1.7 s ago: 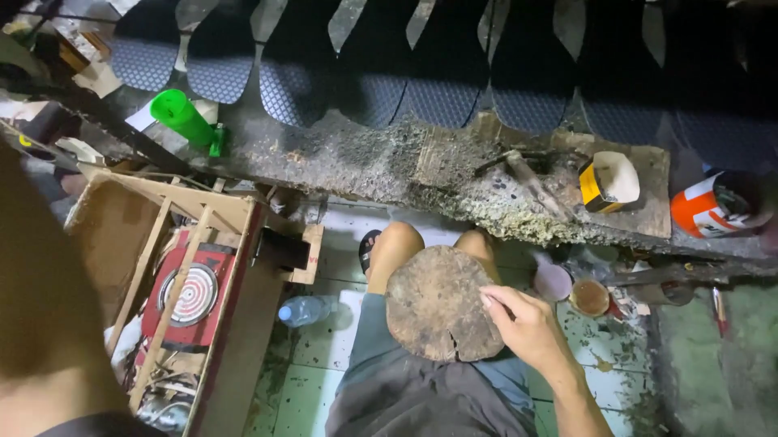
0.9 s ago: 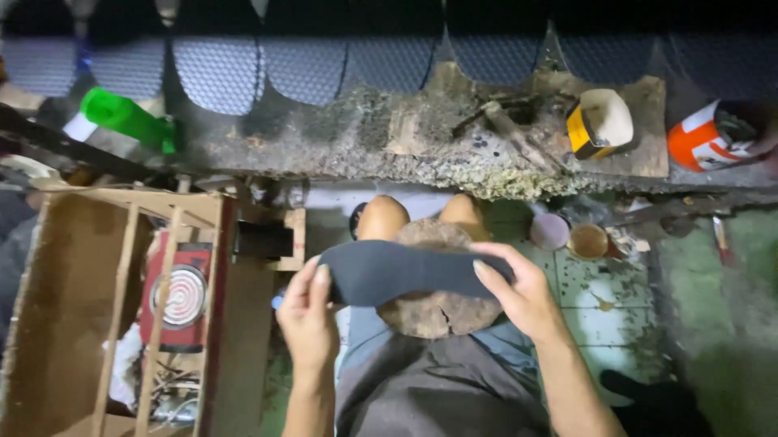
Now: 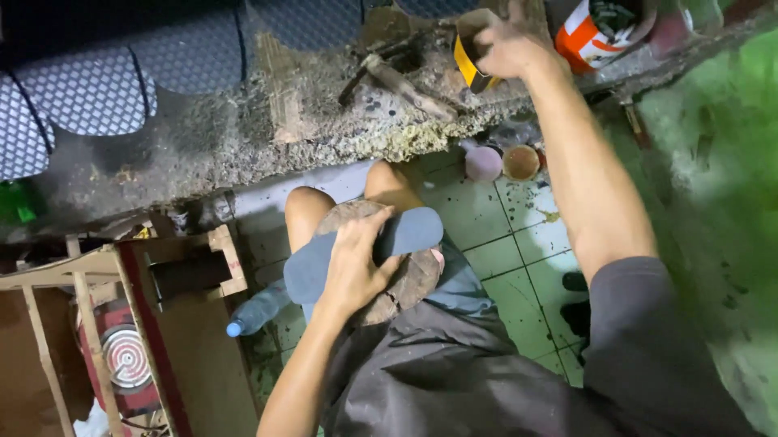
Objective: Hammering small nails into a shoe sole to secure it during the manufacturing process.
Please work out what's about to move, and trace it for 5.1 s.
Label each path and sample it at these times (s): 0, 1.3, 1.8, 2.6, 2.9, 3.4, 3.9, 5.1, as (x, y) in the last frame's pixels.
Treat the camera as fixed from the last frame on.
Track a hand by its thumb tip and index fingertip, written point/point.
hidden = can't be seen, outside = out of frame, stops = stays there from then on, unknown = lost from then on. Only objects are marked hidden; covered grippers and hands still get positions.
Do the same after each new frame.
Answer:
dark grey shoe sole: (362, 252) (347, 267) (346, 265) (344, 267) stops
wooden-handled hammer: (399, 83) (399, 83) (399, 83) (386, 87) (401, 141) (523, 274) (426, 258) (365, 118)
left hand: (398, 257)/(389, 212) (397, 259)/(379, 204) (397, 258)/(380, 205) (399, 260)/(377, 209) (389, 260)/(368, 209) (393, 258)/(366, 203) (391, 257)/(368, 202) (388, 264)/(376, 217)
right hand: (483, 56)/(475, 35) (421, 233)/(417, 228) (419, 240)/(411, 235) (393, 96)/(396, 64) (415, 165)/(417, 157) (490, 283)/(482, 290) (472, 277)/(477, 280) (490, 37)/(499, 36)

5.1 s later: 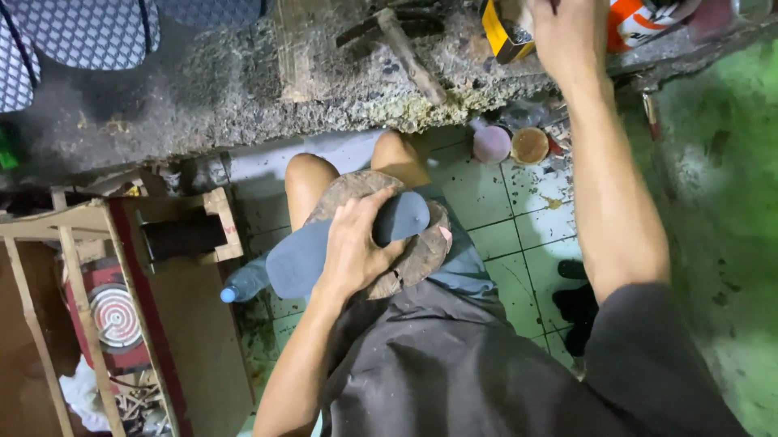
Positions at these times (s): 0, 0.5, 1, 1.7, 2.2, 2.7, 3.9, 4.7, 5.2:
dark grey shoe sole: (348, 242) (347, 247) (349, 251) (345, 251) (345, 248) (339, 253) (346, 246) (351, 249) (366, 241)
wooden-handled hammer: (407, 51) (407, 51) (407, 51) (407, 51) (407, 51) (480, 236) (429, 195) (423, 59) (423, 59)
small nail: hidden (400, 206) (418, 209) (414, 205) stops
left hand: (400, 240)/(391, 190) (398, 210)/(406, 207) (412, 251)/(395, 197) (414, 254)/(387, 188) (398, 248)/(381, 190) (394, 246)/(365, 185) (398, 239)/(372, 173) (402, 244)/(384, 198) (408, 236)/(391, 189)
right hand: outside (408, 205)/(402, 188) (428, 202)/(422, 200) (429, 217)/(424, 221) (407, 94)/(411, 77) (456, 221)/(460, 209) (439, 202)/(459, 208) (529, 32)/(524, 22) (517, 24)/(524, 26)

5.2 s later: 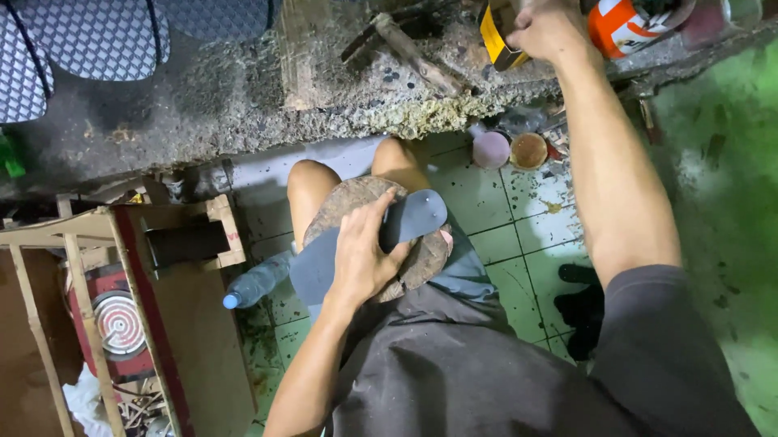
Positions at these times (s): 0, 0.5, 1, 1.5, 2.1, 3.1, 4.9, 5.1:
wooden-handled hammer: (413, 51) (413, 51) (413, 51) (413, 51) (397, 66) (456, 247) (409, 86) (409, 86)
small nail: hidden hidden (425, 220) (421, 229) (416, 239) stops
left hand: (408, 240)/(390, 194) (409, 237)/(393, 189) (409, 241)/(395, 182) (413, 237)/(391, 180) (413, 243)/(387, 189) (412, 246)/(375, 184) (412, 254)/(394, 194) (409, 255)/(391, 191)
right hand: (510, 35)/(517, 37) (513, 27)/(520, 21) (431, 220)/(428, 216) (431, 225)/(420, 222) (401, 80)/(410, 48) (477, 285)/(483, 285) (481, 75)/(481, 76) (425, 195)/(421, 195)

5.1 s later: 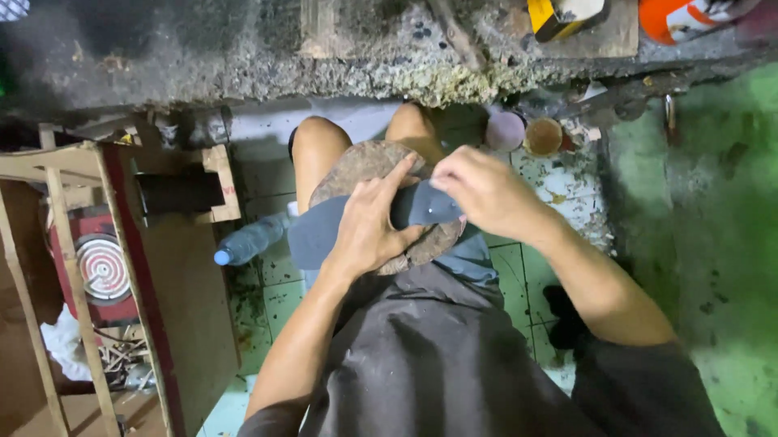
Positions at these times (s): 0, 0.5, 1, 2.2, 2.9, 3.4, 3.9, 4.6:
dark grey shoe sole: (374, 221) (378, 224) (378, 222) (376, 221) (378, 222) (370, 223) (466, 217) hidden
wooden-handled hammer: (455, 29) (455, 29) (455, 29) (474, 215) outside (465, 23) stops
left hand: (419, 228)/(410, 157) (421, 230)/(412, 156) (419, 231)/(409, 158) (417, 228)/(403, 145) (423, 231)/(411, 158) (420, 235)/(409, 168) (483, 256)/(517, 218) (521, 261)/(535, 239)
right hand: (446, 166)/(442, 165) (431, 192)/(431, 189) (430, 136)/(427, 129) (484, 251)/(490, 253) (458, 30)/(483, 33) (408, 215)/(416, 189) (525, 241)/(520, 232) (615, 366)/(609, 366)

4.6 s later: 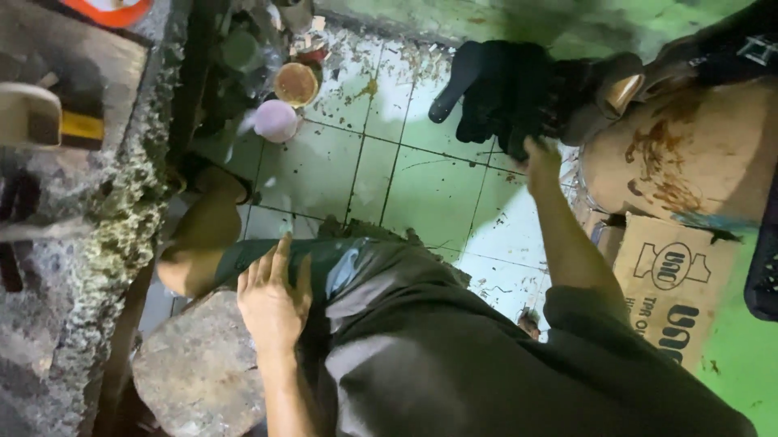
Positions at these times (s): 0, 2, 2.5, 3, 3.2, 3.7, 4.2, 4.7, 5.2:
dark grey shoe sole: hidden hidden (130, 436) (174, 406) (180, 400) (180, 406) (173, 411) (180, 427) outside
left hand: (310, 255)/(290, 236) outside outside (211, 364)/(116, 376) (216, 349)/(121, 357) (216, 355)/(118, 359) (205, 370)/(124, 365) (195, 388)/(137, 379) (154, 411)/(124, 400)
right hand: (525, 139)/(528, 140) (174, 402)/(164, 405) (149, 332)/(139, 325) (191, 352)/(158, 323) (197, 367)/(172, 321) (135, 306)/(155, 298) (72, 121)/(65, 121) (28, 118)/(48, 103) (107, 326)/(113, 324)

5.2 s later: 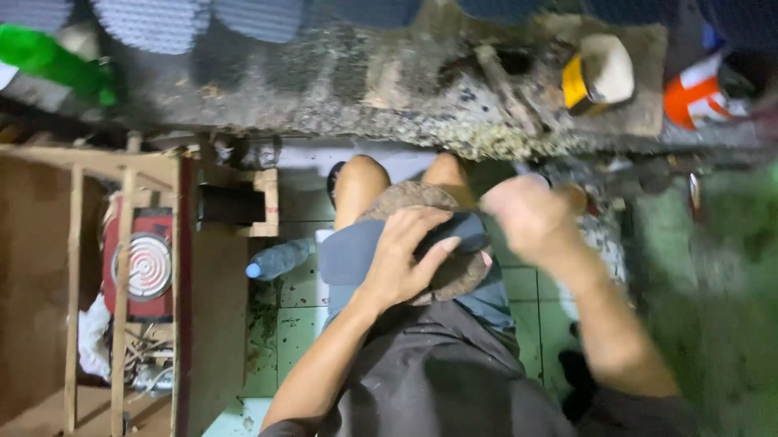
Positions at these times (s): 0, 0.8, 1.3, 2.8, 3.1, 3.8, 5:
dark grey shoe sole: (402, 245) (400, 250) (399, 250) (396, 251) (396, 256) (389, 235) (399, 234)
wooden-handled hammer: (503, 83) (503, 83) (503, 83) (605, 316) (502, 345) (479, 285) (479, 285)
left hand: (457, 248)/(454, 219) (450, 259)/(451, 211) (450, 259)/(450, 208) (445, 259)/(446, 215) (443, 257)/(447, 212) (430, 237)/(425, 195) (445, 241)/(447, 197)
right hand: (502, 187)/(491, 184) (484, 241)/(481, 238) (477, 248)/(471, 241) (543, 334)/(538, 326) (505, 371)/(506, 341) (444, 211)/(453, 191) (488, 238)/(486, 236)

